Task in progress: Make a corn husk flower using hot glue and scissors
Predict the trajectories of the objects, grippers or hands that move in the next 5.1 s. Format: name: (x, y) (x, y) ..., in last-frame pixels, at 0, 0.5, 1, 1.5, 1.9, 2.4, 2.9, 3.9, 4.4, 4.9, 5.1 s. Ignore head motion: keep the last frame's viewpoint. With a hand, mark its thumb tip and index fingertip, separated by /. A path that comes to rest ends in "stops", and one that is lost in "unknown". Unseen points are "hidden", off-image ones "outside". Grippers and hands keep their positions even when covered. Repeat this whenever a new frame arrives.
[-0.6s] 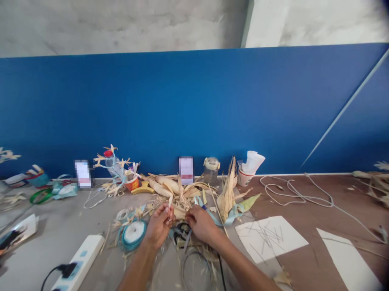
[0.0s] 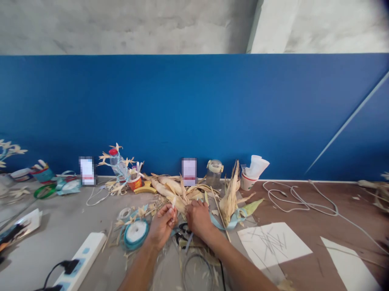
blue hot glue gun: hidden (205, 221) (205, 221) (205, 221) (205, 221) (205, 221) (203, 219) (221, 208) (214, 206) stops
small pale corn husk flower piece: (173, 204) (174, 203) (175, 204) (175, 205) (179, 215) (180, 217) (179, 210) (177, 206) stops
left hand: (174, 208)/(173, 212) (174, 208)/(173, 211) (176, 209)/(175, 213) (177, 210)/(175, 213) (178, 212)/(177, 214) (181, 213)/(180, 216) (179, 211)/(180, 211) stops
right hand: (189, 213)/(187, 211) (192, 200)/(189, 202) (195, 200)/(193, 196) (173, 241)/(175, 242) (176, 234)/(177, 237) (185, 233)/(182, 235) (205, 239)/(203, 218) (209, 228)/(205, 220) (198, 222)/(196, 224) stops

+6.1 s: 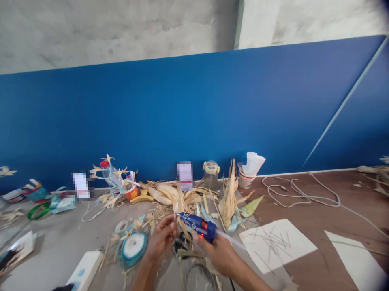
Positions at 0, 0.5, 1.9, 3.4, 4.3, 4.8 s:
blue hot glue gun: (201, 227) (201, 226) (198, 229) (195, 233) stops
right hand: (193, 234)/(192, 231) (195, 234)/(193, 232) (194, 236)/(193, 235) (194, 240)/(197, 243) stops

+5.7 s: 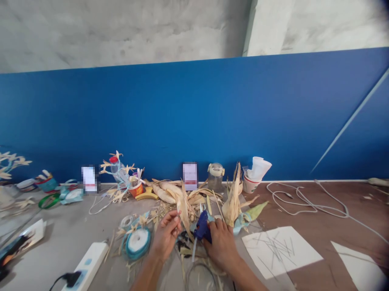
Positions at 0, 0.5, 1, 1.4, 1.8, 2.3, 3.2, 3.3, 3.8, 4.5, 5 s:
blue hot glue gun: (202, 227) (196, 235) stops
small pale corn husk flower piece: (179, 213) (183, 218) (185, 219) (187, 217) (187, 218) (187, 218) (184, 221) (184, 221) (185, 221) (184, 216) (185, 216)
left hand: (179, 217)/(180, 214) (181, 220)/(181, 220) (184, 224)/(183, 227) (186, 226)/(184, 230) (185, 225)/(184, 229) (185, 223)/(185, 227) (181, 221)/(184, 220) (182, 222)/(182, 219) (183, 222)/(183, 221) (182, 216)/(180, 221) (182, 217)/(181, 221)
right hand: (207, 239)/(207, 228) (188, 218)/(184, 217) (184, 219)/(185, 220) (184, 219)/(188, 225) (185, 220)/(183, 224) (187, 220)/(187, 213) (183, 219)/(187, 224) (182, 220)/(186, 224) (181, 222)/(189, 226) (183, 222)/(187, 225) (186, 217)/(188, 220)

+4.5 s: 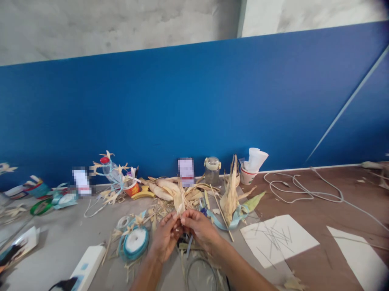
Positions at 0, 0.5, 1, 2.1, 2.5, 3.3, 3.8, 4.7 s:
left hand: (179, 214)/(177, 218) (179, 215)/(178, 218) (182, 218)/(181, 224) (188, 223)/(186, 222) (187, 223)/(186, 221) (179, 220)/(178, 219) (182, 221)/(180, 224) (181, 219)/(179, 224)
right hand: (180, 220)/(185, 222) (182, 214)/(185, 217) (180, 215)/(184, 218) (186, 210)/(191, 217) (185, 213)/(189, 221) (183, 216)/(183, 215) (181, 217)/(185, 221) (182, 216)/(181, 219)

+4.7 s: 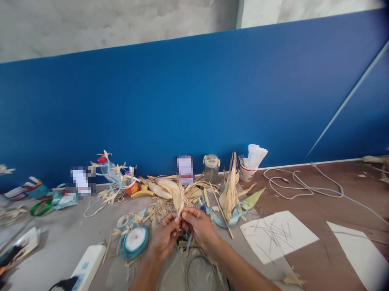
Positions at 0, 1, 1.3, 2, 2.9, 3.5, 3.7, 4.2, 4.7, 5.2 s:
small pale corn husk flower piece: (180, 213) (183, 213) (181, 213) (183, 213) (184, 218) (182, 215) (181, 215) (175, 215) (169, 212) (160, 207)
left hand: (180, 217)/(178, 223) (183, 219)/(181, 224) (181, 217)/(180, 223) (183, 217)/(183, 223) (184, 223)/(185, 222) (180, 220)/(181, 221) (180, 220)/(181, 221) (174, 217)/(176, 218) (173, 213)/(172, 216) (164, 207)/(162, 211)
right hand: (181, 214)/(180, 217) (180, 214)/(184, 221) (181, 213)/(182, 220) (184, 208)/(187, 217) (184, 214)/(189, 220) (193, 198)/(188, 212) (186, 204)/(186, 214) (188, 204)/(191, 213) (187, 208)/(192, 216) (180, 213)/(181, 218)

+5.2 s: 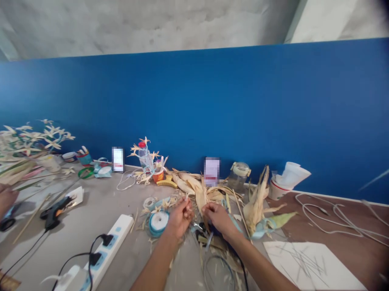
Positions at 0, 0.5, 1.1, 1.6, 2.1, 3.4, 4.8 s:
blue hot glue gun: (215, 230) (215, 230) (215, 230) (222, 222) (223, 225) (224, 228) (224, 228)
small pale corn husk flower piece: (187, 197) (183, 195) (190, 198) (197, 203) (199, 206) (203, 210) (209, 214)
left hand: (191, 198)/(188, 202) (186, 196)/(183, 199) (193, 200)/(192, 202) (200, 204)/(199, 208) (201, 205)/(201, 210) (207, 211)/(202, 215) (212, 216)/(208, 218)
right hand: (202, 209)/(204, 214) (195, 208)/(193, 210) (210, 215)/(207, 218) (220, 238)/(215, 239) (226, 254)/(224, 251) (221, 204)/(220, 211) (210, 215)/(209, 217)

